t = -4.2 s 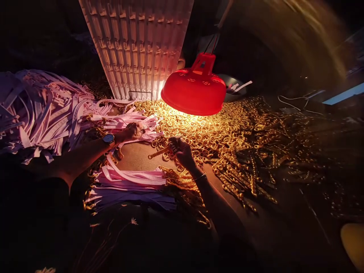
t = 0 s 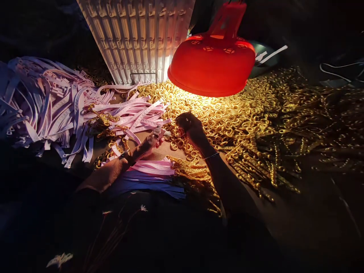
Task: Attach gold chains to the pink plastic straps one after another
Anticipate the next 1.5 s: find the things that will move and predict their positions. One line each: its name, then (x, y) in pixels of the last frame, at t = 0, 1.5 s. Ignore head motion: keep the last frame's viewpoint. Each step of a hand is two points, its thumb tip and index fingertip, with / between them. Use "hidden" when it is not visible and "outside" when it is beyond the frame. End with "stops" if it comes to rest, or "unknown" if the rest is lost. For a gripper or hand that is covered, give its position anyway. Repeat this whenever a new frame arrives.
pink plastic strap: (136, 140) (143, 175)
gold chain: (163, 136) (176, 170)
left hand: (163, 131)/(163, 135) (169, 168)/(161, 169)
right hand: (178, 117)/(179, 121) (161, 175)/(167, 169)

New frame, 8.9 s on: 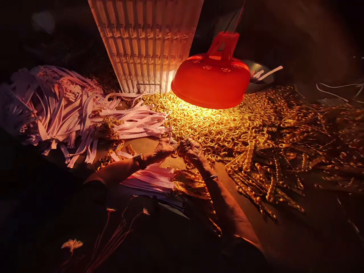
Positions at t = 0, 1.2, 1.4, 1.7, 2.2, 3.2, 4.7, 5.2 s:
bundle of pink straps with gold chains: (159, 184) (159, 184) (159, 184) (159, 184) (159, 184) (159, 184) (153, 183) (154, 190)
pink plastic strap: (151, 154) (158, 157) (157, 152) (159, 151) (159, 162) (146, 183) hidden hidden
gold chain: (177, 150) (175, 144) (175, 143) (179, 146) (181, 149) (181, 185) hidden hidden
left hand: (184, 146)/(175, 149) (181, 138)/(177, 142) (179, 134)/(178, 140) (185, 139)/(175, 142) (188, 146)/(176, 148) (173, 191)/(171, 192) (141, 163)/(139, 164) (139, 172)/(135, 176)
right hand: (181, 141)/(184, 147) (201, 123)/(199, 126) (196, 130)/(198, 134) (186, 136)/(185, 141) unknown

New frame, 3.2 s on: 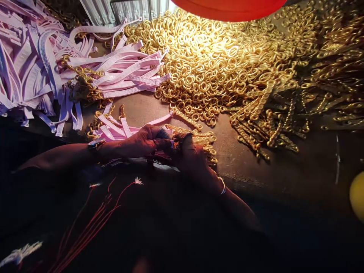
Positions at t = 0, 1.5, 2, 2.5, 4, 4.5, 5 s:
bundle of pink straps with gold chains: (145, 148) (152, 142) (154, 148) (155, 140) stops
pink plastic strap: hidden hidden hidden (131, 79) hidden hidden (121, 106)
gold chain: hidden hidden hidden (286, 83) hidden hidden (159, 100)
left hand: (173, 147)/(171, 147) (137, 125)/(136, 126) (136, 133)/(133, 139) (146, 62)/(145, 65) unknown
right hand: (166, 147)/(174, 144) (163, 125)/(168, 122) unknown

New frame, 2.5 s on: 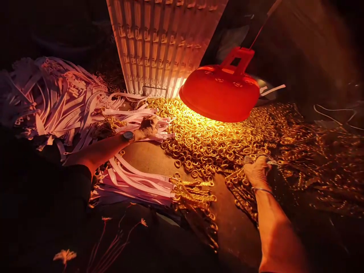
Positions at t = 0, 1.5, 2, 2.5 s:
pink plastic strap: (145, 130) hidden hidden (134, 152)
gold chain: (263, 161) hidden hidden (166, 154)
right hand: (247, 160)/(249, 157) (185, 126)/(186, 126) unknown

